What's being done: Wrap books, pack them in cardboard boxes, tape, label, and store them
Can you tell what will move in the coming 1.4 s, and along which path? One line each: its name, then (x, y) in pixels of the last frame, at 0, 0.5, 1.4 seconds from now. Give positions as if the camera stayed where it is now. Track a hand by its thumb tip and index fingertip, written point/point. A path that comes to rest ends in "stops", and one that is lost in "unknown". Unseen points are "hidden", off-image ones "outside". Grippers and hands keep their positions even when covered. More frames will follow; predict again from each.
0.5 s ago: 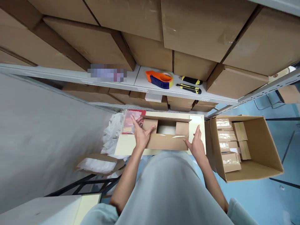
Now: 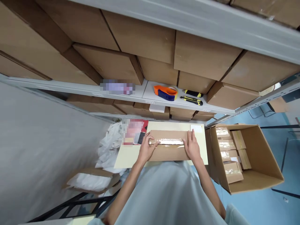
left hand: (158, 141)/(153, 140) (159, 137)/(156, 128) (160, 133)/(158, 126)
right hand: (184, 139)/(188, 131) (183, 136)/(188, 126) (182, 129)/(182, 121)

